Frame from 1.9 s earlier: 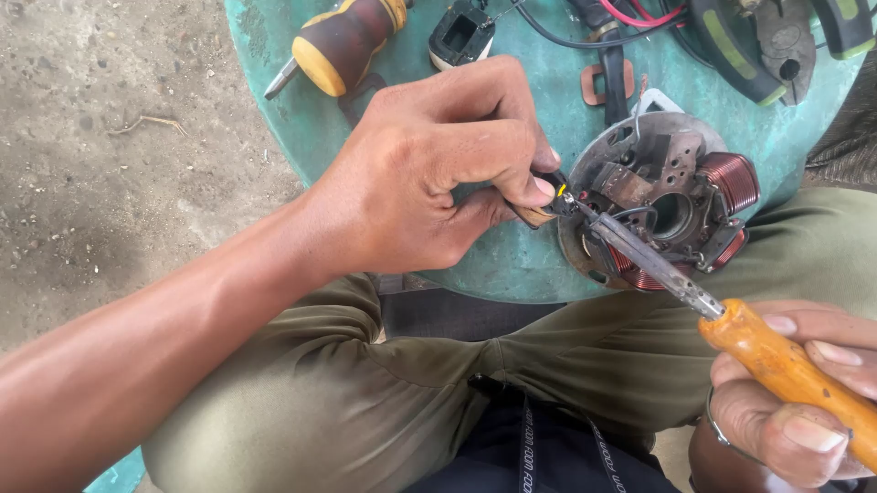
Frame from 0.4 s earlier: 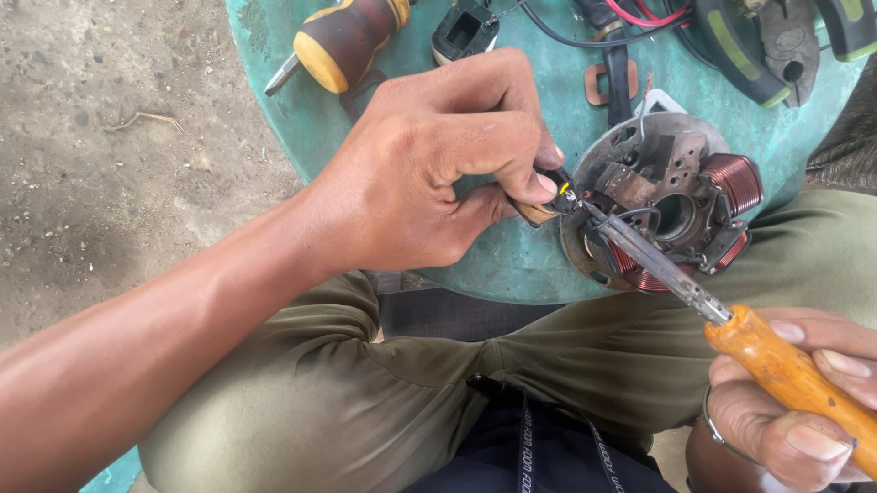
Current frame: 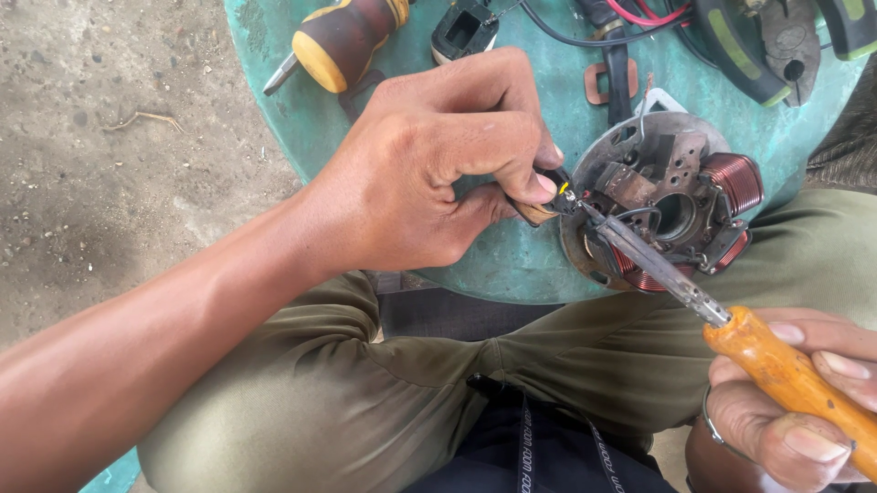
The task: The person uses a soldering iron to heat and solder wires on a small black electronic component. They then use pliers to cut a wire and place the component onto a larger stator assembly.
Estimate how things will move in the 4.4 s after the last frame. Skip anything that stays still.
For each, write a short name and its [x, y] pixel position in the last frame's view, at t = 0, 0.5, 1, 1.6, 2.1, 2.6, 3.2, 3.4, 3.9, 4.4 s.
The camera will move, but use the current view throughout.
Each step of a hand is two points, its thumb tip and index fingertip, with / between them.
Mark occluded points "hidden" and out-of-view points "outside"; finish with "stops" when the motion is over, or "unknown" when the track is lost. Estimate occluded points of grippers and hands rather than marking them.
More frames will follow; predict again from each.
soldering iron with orange handle: [741, 338] [735, 337] [742, 339] [740, 343] [736, 339] [728, 335] [718, 334] [717, 334] [721, 340] [727, 338]
left hand: [544, 168]/[517, 196] [544, 169]/[517, 197] [542, 171]/[517, 199] [545, 171]/[514, 199] [545, 172]/[515, 198] [529, 170]/[508, 196] [523, 177]/[499, 188] [522, 178]/[501, 187] [519, 174]/[502, 188] [515, 177]/[501, 188]
right hand: [839, 459]/[858, 369] [833, 456]/[844, 375] [838, 468]/[845, 372] [844, 469]/[830, 385] [832, 454]/[828, 377] [811, 454]/[834, 381] [822, 430]/[787, 370] [817, 422]/[792, 367] [800, 454]/[819, 385] [803, 452]/[824, 384]

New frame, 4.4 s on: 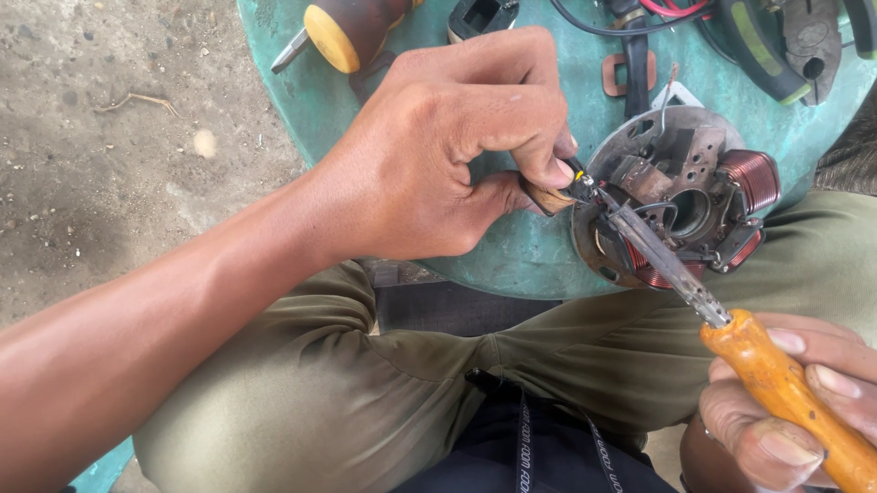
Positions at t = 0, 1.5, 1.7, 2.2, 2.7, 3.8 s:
right hand: [814, 455]/[835, 387] [803, 449]/[827, 383] [803, 459]/[833, 380] [808, 441]/[831, 384] [803, 426]/[829, 381] [819, 414]/[770, 382]

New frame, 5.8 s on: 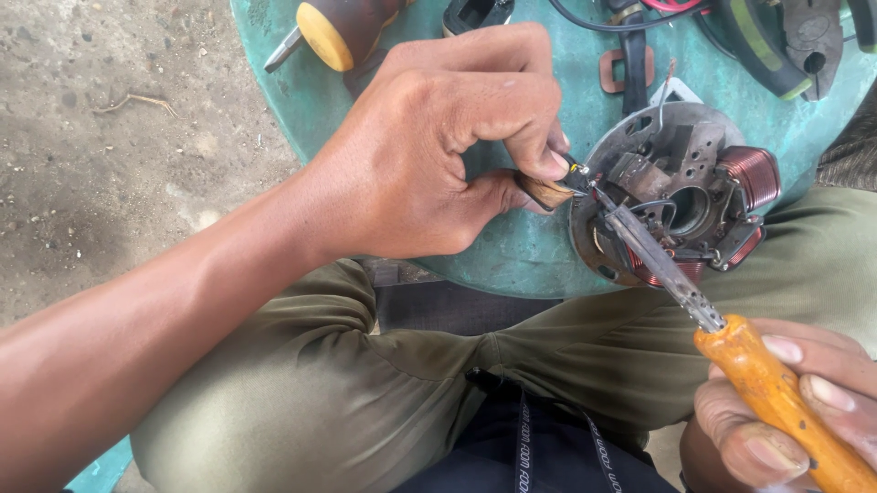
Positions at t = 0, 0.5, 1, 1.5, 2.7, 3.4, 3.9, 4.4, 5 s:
soldering iron with orange handle: [729, 345] [737, 340] [724, 337] [874, 318] outside [825, 282] [826, 270] [810, 269] [807, 270]
small black coil with yellow wire: [555, 182] [555, 181] [555, 177] [573, 175] [654, 197] [629, 179] [624, 179] [613, 183] [604, 183]
left hand: [540, 168]/[525, 171] [541, 163]/[525, 173] [534, 163]/[528, 170] [583, 169]/[558, 157] [660, 249]/[622, 135] [643, 219]/[591, 183] [640, 216]/[594, 186] [627, 213]/[584, 190] [621, 215]/[574, 191]
right hand: [812, 457]/[824, 396] [816, 454]/[837, 395] [834, 350]/[741, 376] outside/[836, 344] outside outside outside outside outside/[864, 278]

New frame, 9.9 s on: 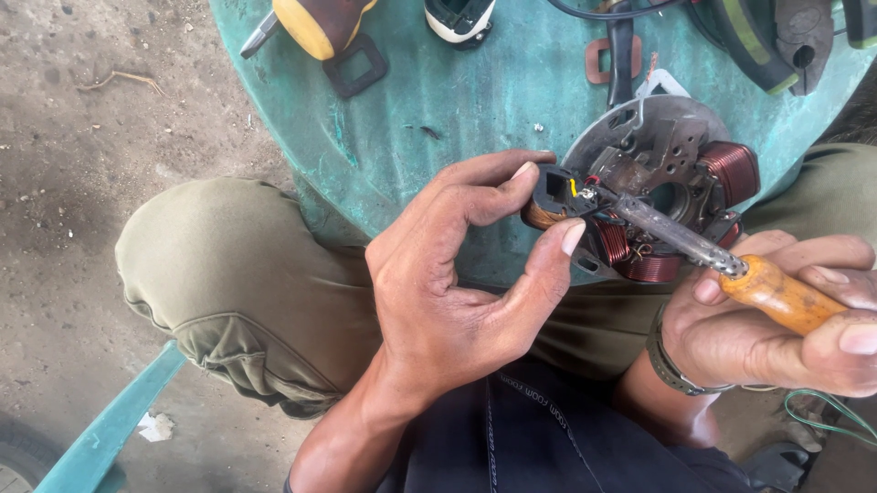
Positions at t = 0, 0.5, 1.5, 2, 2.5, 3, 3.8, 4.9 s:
soldering iron with orange handle: [755, 281] [755, 280] [756, 283] [757, 285] [753, 287] [746, 292] [737, 297] [743, 293]
small black coil with yellow wire: [556, 196] [556, 196] [558, 196] [565, 196] [573, 197] [579, 210] [579, 221] [580, 218]
left hand: [570, 223]/[526, 203] [571, 220]/[529, 203] [569, 226]/[532, 202] [572, 231]/[541, 197] [576, 230]/[548, 200] [578, 235]/[551, 216] [569, 236]/[554, 240] [589, 252]/[550, 224]
right hand: outside/[811, 284] [875, 338]/[809, 284] outside/[813, 286] outside/[815, 279] outside/[819, 288] [873, 345]/[814, 293] [858, 345]/[801, 285] [870, 331]/[804, 280]

